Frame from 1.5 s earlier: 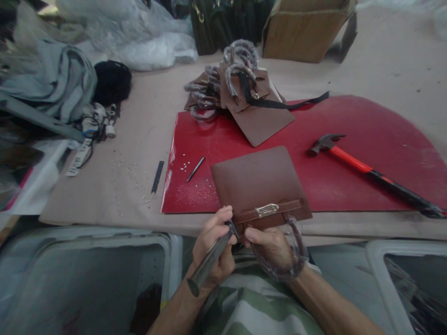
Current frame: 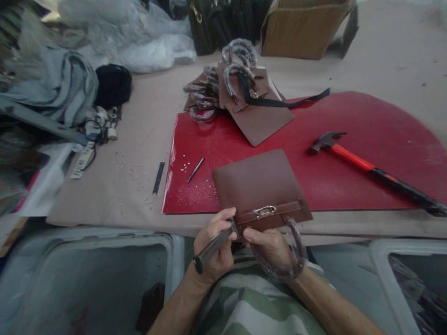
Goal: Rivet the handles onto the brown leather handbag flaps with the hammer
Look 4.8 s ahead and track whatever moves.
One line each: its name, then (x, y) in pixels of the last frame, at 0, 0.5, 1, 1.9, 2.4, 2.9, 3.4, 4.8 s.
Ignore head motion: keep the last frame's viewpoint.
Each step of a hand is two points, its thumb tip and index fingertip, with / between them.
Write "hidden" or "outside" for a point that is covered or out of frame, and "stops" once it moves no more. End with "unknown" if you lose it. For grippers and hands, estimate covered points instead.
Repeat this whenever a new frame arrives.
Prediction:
brown leather handbag flap with wrapped handle: (261, 193) (262, 189) (259, 172) (256, 176) (256, 176) (256, 176) (256, 176) (252, 183)
two-pronged metal punch: (216, 246) (216, 228) (222, 189) (233, 191) (237, 186) (239, 187) (240, 187) (203, 194)
claw hammer with orange and black handle: (368, 167) (368, 167) (368, 167) (363, 162) (380, 213) (411, 183) (347, 185) (341, 184)
left hand: (230, 233)/(233, 228) (228, 220)/(231, 216) (231, 192)/(234, 189) (238, 196)/(242, 189) (238, 196)/(244, 192) (238, 197)/(244, 192) (239, 196)/(244, 191) (218, 196)/(218, 193)
right hand: (245, 230)/(248, 241) (243, 220)/(247, 236) (247, 202)/(245, 214) (356, 160)/(362, 161) (359, 191)/(366, 200) (395, 206)/(388, 214) (338, 186)/(351, 200) (276, 206)/(272, 205)

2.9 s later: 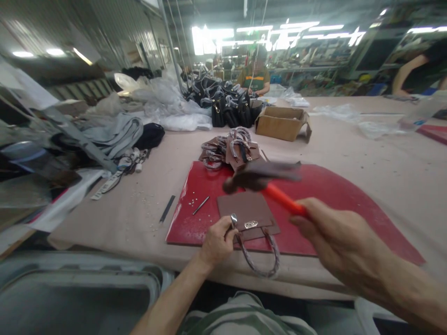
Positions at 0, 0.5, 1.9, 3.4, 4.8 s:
two-pronged metal punch: (233, 221) (234, 222) (208, 221) (211, 254) (216, 255)
claw hammer with orange and black handle: (304, 214) (303, 225) (306, 228) stops
left hand: (232, 230)/(237, 227) (233, 230)/(237, 226) (220, 224)/(218, 223) (221, 253)/(222, 251) (227, 263)/(226, 257)
right hand: (295, 221)/(300, 229) (298, 225)/(307, 237) (259, 238)/(257, 240) (239, 260)/(234, 274) (245, 280)/(235, 283)

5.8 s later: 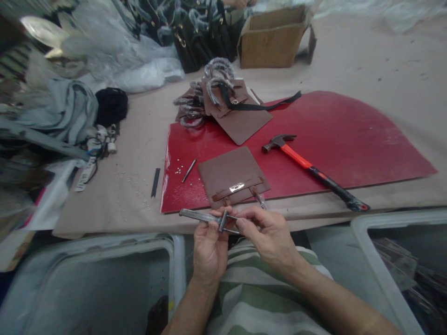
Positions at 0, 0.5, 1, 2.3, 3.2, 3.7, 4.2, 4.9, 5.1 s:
brown leather handbag flap with wrapped handle: (233, 176) (233, 176) (233, 176) (233, 176) (233, 176) (243, 171) (243, 169) (239, 165) (239, 164)
two-pronged metal punch: (207, 218) (209, 217) (205, 216) (201, 219) (218, 174) (218, 174) (219, 170) (230, 165) (230, 162)
left hand: (215, 221)/(219, 215) (215, 219)/(218, 214) (212, 217)/(215, 213) (210, 219)/(212, 214) (231, 174)/(231, 172) (231, 175)/(230, 174) (231, 172)/(231, 170) (243, 169)/(244, 166) (244, 167)/(244, 164)
right hand: (239, 219)/(233, 221) (241, 218)/(233, 222) (244, 222)/(233, 222) (237, 231)/(235, 234) (271, 186)/(274, 184) (270, 184)/(272, 184) (266, 186)/(259, 184) (263, 185)/(252, 183) (264, 183)/(252, 181)

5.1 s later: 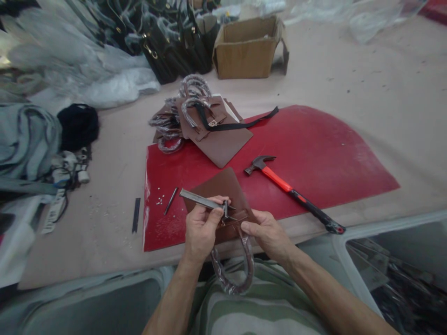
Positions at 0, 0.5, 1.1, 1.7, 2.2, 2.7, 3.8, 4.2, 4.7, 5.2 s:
brown leather handbag flap with wrapped handle: (219, 197) (215, 209) (214, 227) (212, 225) (212, 225) (210, 228) (210, 228) (211, 224) (211, 216) (206, 211)
two-pronged metal punch: (207, 203) (198, 209) (194, 208) (192, 212) (193, 214) (191, 214) (188, 214) (190, 217) (194, 216) (200, 205)
left hand: (221, 208)/(222, 203) (213, 215)/(214, 209) (207, 211)/(210, 208) (205, 216)/(206, 213) (206, 220)/(209, 216) (204, 220)/(206, 216) (203, 218)/(205, 214) (207, 222)/(209, 216) (211, 222)/(212, 215) (213, 212)/(214, 205)
right hand: (242, 226)/(231, 219) (240, 235)/(239, 240) (234, 238)/(232, 242) (236, 240)/(236, 245) (234, 240)/(233, 245) (231, 240)/(231, 246) (228, 240)/(227, 247) (229, 240)/(229, 247) (228, 238)/(228, 244) (225, 225)/(226, 231)

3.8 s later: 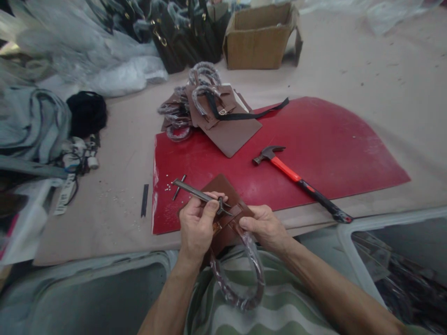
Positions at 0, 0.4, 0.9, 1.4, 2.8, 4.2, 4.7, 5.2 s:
brown leather handbag flap with wrapped handle: (219, 213) (221, 209) (220, 203) (215, 198) (205, 196) (205, 196) (205, 196) (207, 192)
two-pronged metal punch: (201, 195) (205, 197) (209, 197) (211, 188) (231, 202) (231, 200) (226, 201) (191, 187)
claw hammer with orange and black handle: (298, 180) (298, 180) (298, 180) (298, 180) (304, 194) (351, 213) (293, 183) (280, 185)
left hand: (216, 200)/(217, 197) (220, 203)/(221, 198) (223, 204)/(224, 197) (225, 196)/(226, 189) (234, 202)/(238, 198) (234, 202)/(238, 198) (233, 201)/(236, 199) (210, 188)/(214, 186)
right hand: (241, 221)/(239, 229) (242, 221)/(240, 229) (240, 219)/(239, 227) (237, 208)/(236, 215) (294, 194)/(294, 193) (320, 210)/(332, 226) (292, 180)/(297, 188) (239, 209)/(233, 197)

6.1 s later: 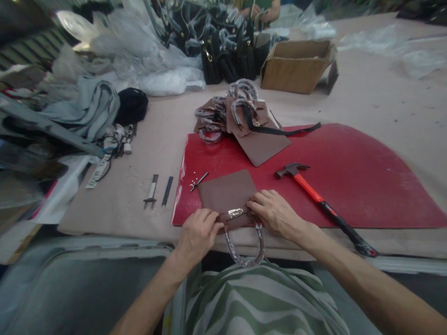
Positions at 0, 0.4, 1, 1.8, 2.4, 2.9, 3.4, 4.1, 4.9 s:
brown leather handbag flap with wrapped handle: (230, 198) (238, 193) (242, 193) stops
thin round metal punch: (199, 181) (199, 181) (199, 181) (200, 177) (173, 179) (175, 184) stops
flat black metal chisel: (168, 191) (168, 191) (168, 191) (168, 191) (168, 191) (174, 185) (196, 187) (238, 190) (246, 198)
left hand: (216, 219)/(214, 216) (224, 217)/(227, 217) (221, 221)/(234, 215) (200, 180)/(199, 180) (169, 182)/(169, 186) (170, 198)/(165, 197) unknown
right hand: (255, 211)/(250, 210) (265, 211)/(257, 209) (278, 216)/(263, 215) (270, 216)/(262, 208) stops

